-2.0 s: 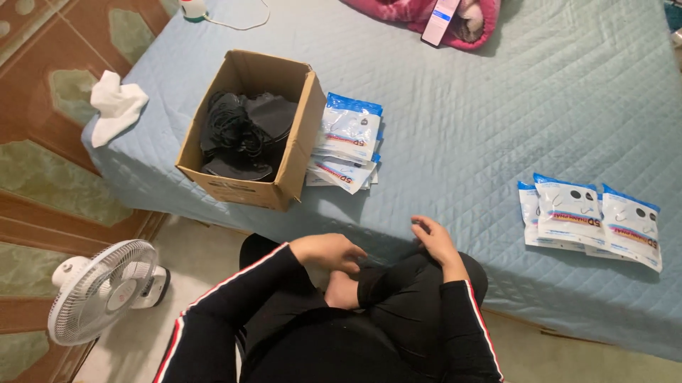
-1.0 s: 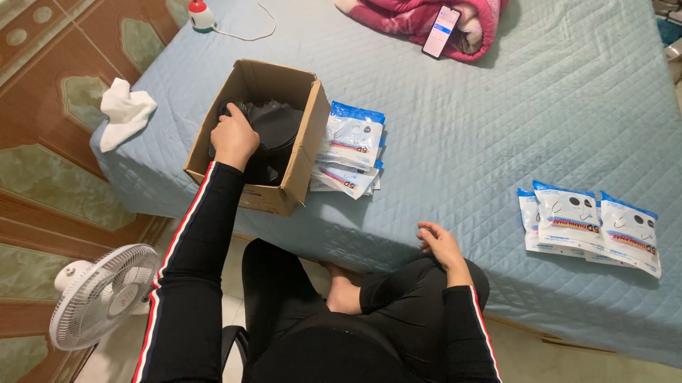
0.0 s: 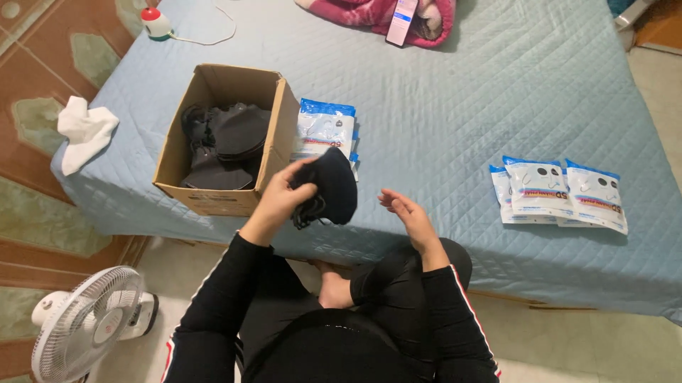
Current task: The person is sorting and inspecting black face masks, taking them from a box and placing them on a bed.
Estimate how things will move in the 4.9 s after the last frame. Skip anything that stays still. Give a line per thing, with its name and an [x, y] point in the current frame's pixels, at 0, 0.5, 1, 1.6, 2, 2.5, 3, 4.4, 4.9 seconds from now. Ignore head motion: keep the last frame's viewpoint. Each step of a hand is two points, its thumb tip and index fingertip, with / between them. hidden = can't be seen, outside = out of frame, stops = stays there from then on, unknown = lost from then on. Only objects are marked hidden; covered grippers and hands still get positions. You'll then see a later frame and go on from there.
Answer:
stack of black face masks: [330, 188] [371, 213] [375, 218] [399, 211] [377, 227] [381, 206] [378, 208] [411, 211] [407, 209]
left hand: [316, 191]/[317, 160] [369, 221]/[367, 203] [378, 224]/[375, 209] [358, 219]/[353, 198] [376, 230]/[379, 209] [375, 203]/[368, 196] [376, 204]/[374, 196] [395, 227]/[412, 218] [398, 206]/[390, 184]
right hand: [394, 199]/[384, 191] [382, 215]/[382, 205] [379, 218]/[382, 204] [406, 205]/[412, 192] [380, 224]/[378, 211] [388, 223]/[385, 209] [387, 231]/[385, 215] [429, 196]/[406, 199] [431, 193]/[410, 195]

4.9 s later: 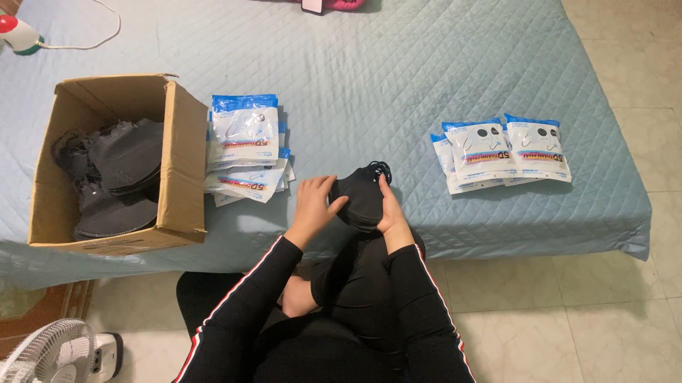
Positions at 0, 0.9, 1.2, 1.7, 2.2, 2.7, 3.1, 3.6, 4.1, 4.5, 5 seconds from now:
stack of black face masks: [359, 197] [365, 207] [381, 186] [373, 183] [365, 182] [364, 182] [357, 189] [363, 188] [360, 191] [368, 183] [365, 182]
black face mask: hidden [346, 179] [333, 172] [331, 185] stops
left hand: [346, 198]/[335, 176] [321, 171]/[322, 167] [311, 179]/[309, 174] [311, 187]/[309, 179] [320, 183]/[318, 170] [339, 202]/[329, 168] stops
right hand: [381, 175]/[361, 180] [376, 181]/[363, 184] [397, 177]/[389, 178] [389, 177]/[378, 177] [380, 177]/[369, 180] [379, 178]/[369, 182] [370, 182]/[360, 187] [376, 180]/[368, 184] [374, 182]/[366, 188] [381, 176]/[371, 180] [383, 176]/[370, 179]

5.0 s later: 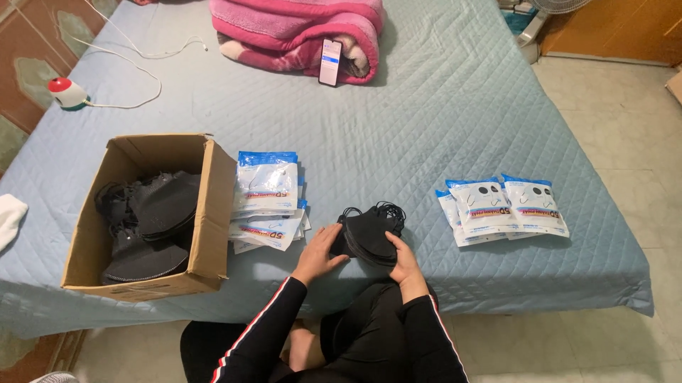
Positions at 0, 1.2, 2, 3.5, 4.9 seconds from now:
stack of black face masks: [371, 236] [369, 243] [401, 230] [387, 232] [371, 238]
black face mask: hidden [371, 235] [354, 232] [364, 240] [350, 245]
left hand: [347, 259]/[341, 223] [344, 231]/[341, 226] [322, 228]/[323, 227] [362, 246]/[356, 219] [352, 259]/[345, 228]
right hand: [389, 231]/[376, 233] [382, 230]/[370, 235] [424, 222]/[407, 223] [410, 219]/[390, 224] [391, 227]/[378, 233]

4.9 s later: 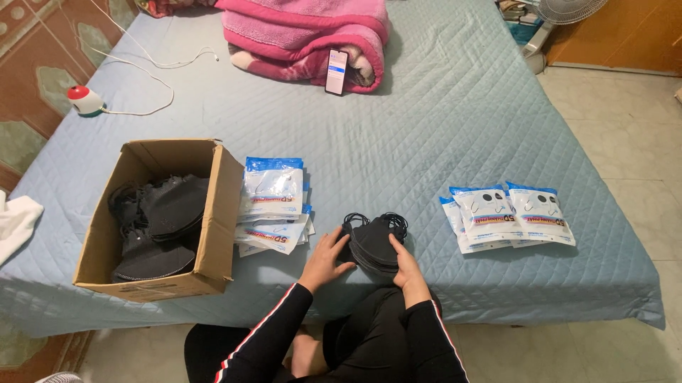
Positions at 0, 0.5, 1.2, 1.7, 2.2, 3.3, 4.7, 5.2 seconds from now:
stack of black face masks: [374, 245] [379, 240] [370, 244] [375, 252] [395, 237] [374, 244] [374, 249] [398, 236]
black face mask: hidden hidden hidden [358, 235] [348, 236] [346, 251] stops
black face mask: hidden hidden hidden hidden hidden hidden [366, 236] [348, 229]
left hand: [354, 265]/[348, 234] [352, 264]/[346, 238] [355, 243]/[347, 226] [336, 236]/[335, 233] [325, 238]/[325, 234] [328, 243]/[326, 235] [346, 239]/[342, 235] [329, 233]/[328, 227]
right hand: [393, 234]/[381, 240] [397, 229]/[383, 233] [381, 237]/[371, 243] [383, 235]/[372, 241] [411, 226]/[400, 231] [389, 236]/[382, 241] [382, 236]/[374, 240] [410, 229]/[402, 232]

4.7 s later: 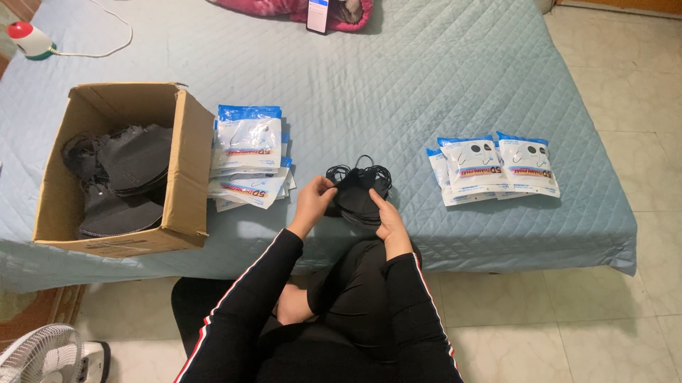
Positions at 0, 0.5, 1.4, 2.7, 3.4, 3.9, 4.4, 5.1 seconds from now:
stack of black face masks: [363, 203] [389, 190] [372, 196] [365, 204] [382, 192] [382, 193] [382, 193] [368, 192]
black face mask: [355, 189] [336, 182] [334, 199] [336, 207] [336, 207] hidden hidden hidden
black face mask: hidden hidden hidden [355, 193] [335, 186] [336, 197] stops
left hand: [334, 192]/[331, 188] [317, 186]/[316, 180] [316, 201]/[314, 193] [336, 193]/[334, 190] [314, 194]/[314, 188] [315, 199]/[314, 192] [321, 198]/[318, 188] [328, 164]/[335, 157]
right hand: [372, 190]/[364, 193] [401, 182]/[393, 186] [388, 188]/[382, 191] [374, 189]/[366, 193] [397, 184]/[390, 188] [396, 181]/[390, 189] [397, 183]/[387, 187] [386, 180]/[373, 184]

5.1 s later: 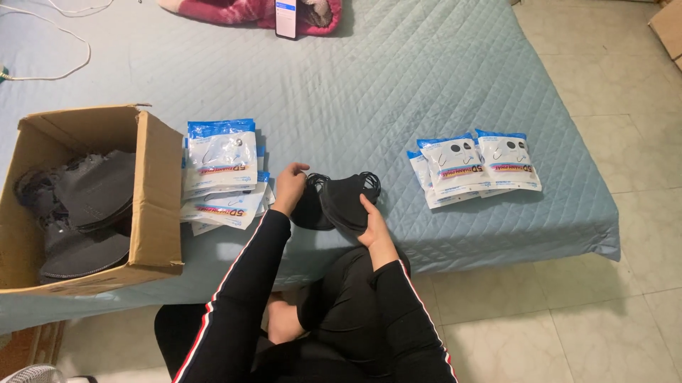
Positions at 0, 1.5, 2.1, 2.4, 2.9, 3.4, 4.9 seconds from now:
stack of black face masks: [344, 203] [348, 206] [352, 204] [372, 196] [370, 199] [354, 200] [345, 203]
black face mask: hidden [342, 204] [329, 200] [312, 179] [312, 212] [320, 215] [320, 220]
left hand: [300, 178]/[306, 170] [328, 212]/[321, 200] [309, 206]/[308, 197] [290, 192]/[290, 185] [289, 215]/[289, 207] [312, 217]/[307, 205] [323, 203]/[320, 192]
right hand: [361, 190]/[349, 194] [372, 193]/[346, 188] [362, 196]/[347, 192] [382, 194]/[374, 192] [380, 193]/[373, 195] [367, 194]/[356, 194] [354, 196]/[341, 194]

